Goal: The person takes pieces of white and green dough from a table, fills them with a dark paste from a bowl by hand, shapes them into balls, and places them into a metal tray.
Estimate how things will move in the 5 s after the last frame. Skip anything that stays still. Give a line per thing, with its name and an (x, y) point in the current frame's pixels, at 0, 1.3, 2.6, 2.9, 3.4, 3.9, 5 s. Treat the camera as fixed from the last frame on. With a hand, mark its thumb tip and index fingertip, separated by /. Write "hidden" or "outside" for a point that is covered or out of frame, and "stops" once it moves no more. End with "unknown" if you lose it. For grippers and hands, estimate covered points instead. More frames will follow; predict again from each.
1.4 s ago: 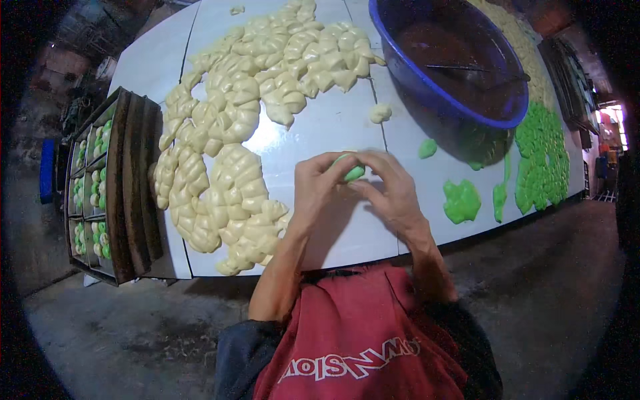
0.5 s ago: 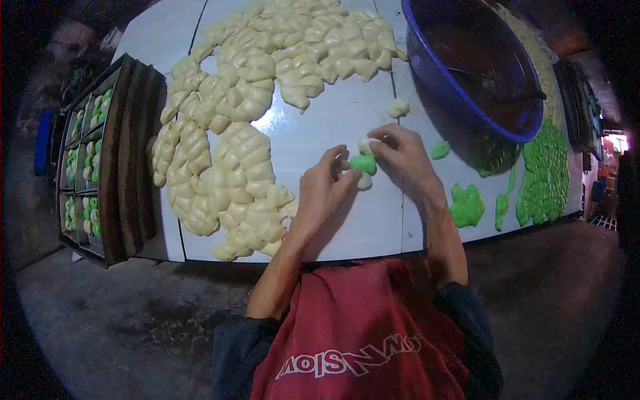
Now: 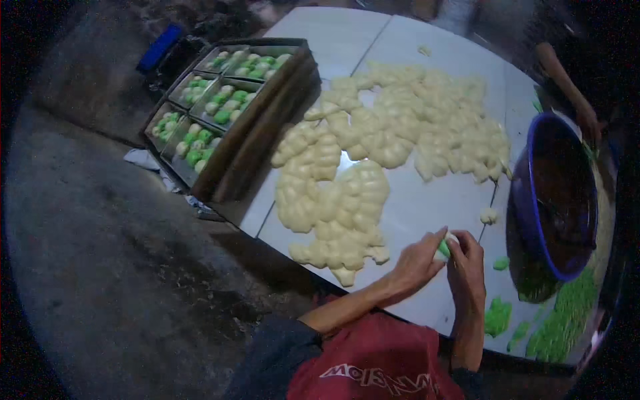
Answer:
green dough ball: (444, 249) hidden hidden (420, 246) stops
white dough ball: (451, 239) hidden (431, 240) stops
white dough ball: (439, 257) hidden hidden (414, 261) (414, 261) (414, 261) hidden
white dough piece: hidden (403, 239) (399, 246) (428, 234) (424, 241) (481, 271) (521, 196)
left hand: (440, 261)/(440, 226) (363, 236)/(366, 218) (379, 245)/(392, 226) (380, 257)/(388, 212) (421, 238)/(423, 236) (493, 273)/(484, 233) (467, 244)/(468, 236)
right hand: (451, 238)/(448, 235) (410, 227)/(406, 217) (394, 242)/(397, 236) (437, 234)/(438, 227) (435, 245)/(437, 232) (500, 271)/(498, 259) (524, 189)/(521, 189)

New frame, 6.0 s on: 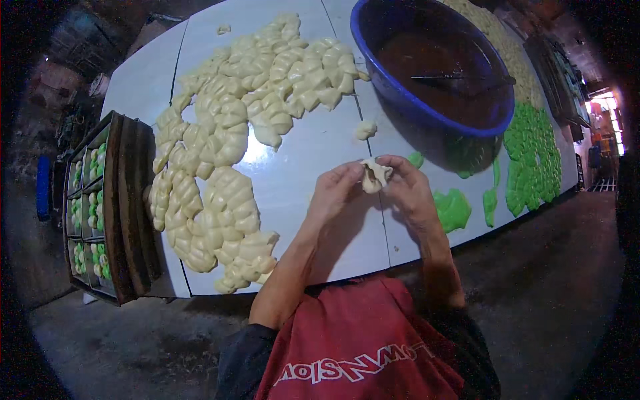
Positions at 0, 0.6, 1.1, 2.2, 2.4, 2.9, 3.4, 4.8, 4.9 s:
white dough piece: (373, 175) (355, 187) (368, 195) (362, 204) (366, 208) stops
green dough piece: (489, 204) (489, 204) (489, 204) (489, 204) (489, 204) (489, 201) (485, 207) (472, 202) (464, 200)
left hand: (359, 165)/(368, 162) (351, 173)/(348, 165) (359, 188)/(365, 178) (357, 211)/(358, 190) (353, 211)/(359, 197) (390, 213)/(386, 180) (461, 198)/(471, 184) (465, 214)/(464, 181) (462, 217)/(465, 161)
right hand: (381, 186)/(377, 159) (362, 179)/(357, 172) (366, 200)/(373, 181) (370, 205)/(369, 195) (386, 203)/(385, 193) (486, 211)/(484, 208) (484, 196)/(492, 198) (474, 204)/(471, 200) (463, 200)/(460, 195)

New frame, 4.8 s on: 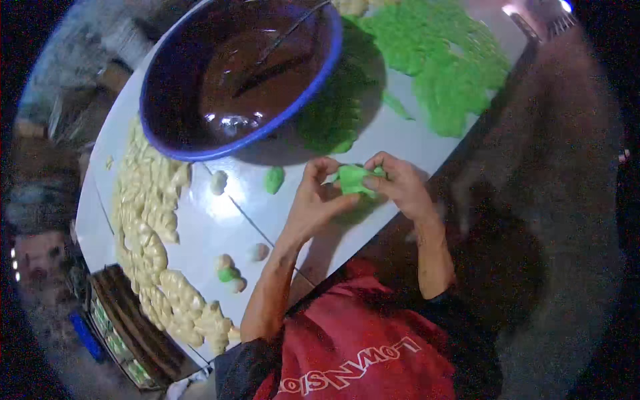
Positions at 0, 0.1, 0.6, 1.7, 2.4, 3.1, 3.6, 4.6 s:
green dough piece: (357, 180) (339, 189) (307, 202) (283, 208) (197, 123) (228, 134) (210, 194) (221, 249)
left hand: (358, 197)/(338, 159) (348, 208)/(312, 145) (302, 212)/(296, 196) (284, 221)/(269, 191) (270, 221)/(263, 196) (228, 215)/(230, 202) (196, 207)/(210, 188) (214, 253)/(214, 238)
right hand: (364, 178)/(364, 171) (341, 187)/(341, 179) (305, 206)/(308, 193) (287, 203)/(291, 187) (202, 118)/(201, 109) (212, 134)/(220, 136) (210, 193)/(204, 171) (218, 248)/(212, 234)

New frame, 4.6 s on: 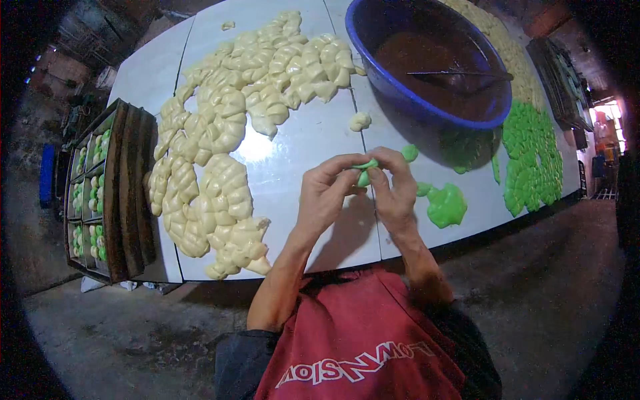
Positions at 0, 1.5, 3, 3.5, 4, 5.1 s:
green dough piece: (365, 171) (358, 182) stops
green dough piece: hidden (423, 185) (463, 196) (431, 183) (445, 171) (423, 87)
left hand: (357, 169)/(366, 158) (413, 196)/(404, 165) (420, 197)/(429, 166) (429, 187)/(425, 176) (461, 192)/(438, 126) (393, 147)/(392, 142)
right hand: (368, 168)/(377, 153) (432, 175)/(432, 158) (475, 209)/(467, 189) (432, 181)/(429, 176) (453, 162)/(444, 148) (414, 69)/(408, 73)

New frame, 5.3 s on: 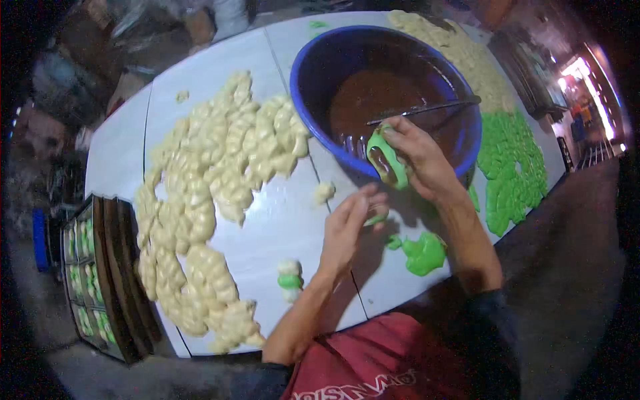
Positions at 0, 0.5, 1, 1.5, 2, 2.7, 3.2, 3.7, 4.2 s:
white dough piece: (332, 270) (332, 270) (332, 270) (332, 270) (332, 270) (332, 270) (337, 274) (118, 290) (66, 243)
green dough piece: (330, 257) (330, 257) (330, 257) (330, 257) (330, 257) (330, 257) (337, 264) (107, 278) (62, 236)
green dough piece: (386, 160) (340, 216) (325, 215) (336, 230) (340, 253) (342, 278) (340, 281) (128, 297) (72, 245)
left hand: (362, 197)/(370, 190) (333, 221)/(332, 208) (322, 219)/(321, 210) (333, 235)/(334, 221) (342, 255)/(343, 240) (341, 289)/(316, 261) (341, 284)/(328, 261) (130, 304)/(109, 279) (70, 247)/(61, 233)
right hand: (384, 130)/(378, 129) (344, 234)/(344, 202) (335, 232)/(334, 216) (343, 249)/(340, 229) (344, 237)/(349, 236) (348, 256)/(353, 241) (337, 261)/(335, 254) (111, 274)/(115, 259) (60, 234)/(64, 227)

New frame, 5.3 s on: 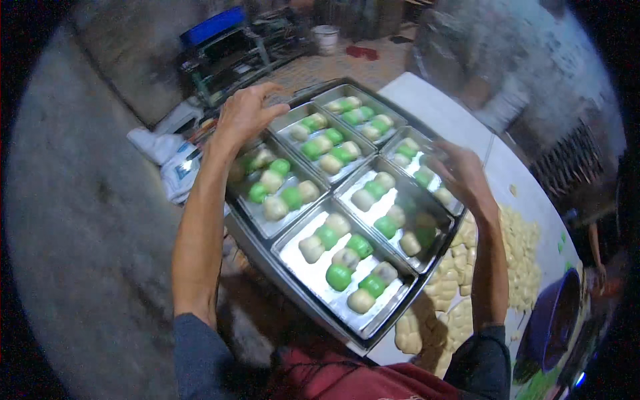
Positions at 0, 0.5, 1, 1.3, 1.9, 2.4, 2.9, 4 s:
white dough piece: (358, 115) (349, 118) (360, 115) (362, 119) (386, 142) (374, 134) (372, 140) (405, 96)
green dough piece: (366, 111) (354, 114) (363, 112) (366, 114) (390, 134) (379, 127) (379, 132) (410, 89)
green dough piece: (350, 118) (345, 121) (356, 120) (359, 124) (382, 150) (369, 143) (365, 148) (399, 102)
metal tray with six pans: (340, 190) (357, 195) (370, 202) (374, 201) (397, 229) (370, 213) (364, 219) (413, 161)
left hand: (286, 109)/(277, 89) (248, 147)/(244, 143) (264, 128)/(278, 142) (278, 132)/(294, 132) (289, 165)/(309, 139) (282, 156)/(306, 134) (269, 147)/(305, 138) (302, 87)/(322, 74)
right hand: (429, 160)/(430, 144) (458, 228)/(475, 209) (474, 237)/(472, 237) (469, 259)/(472, 271) (463, 283)/(464, 304) (455, 275)/(459, 297) (458, 280)/(456, 306) (504, 196)/(502, 221)

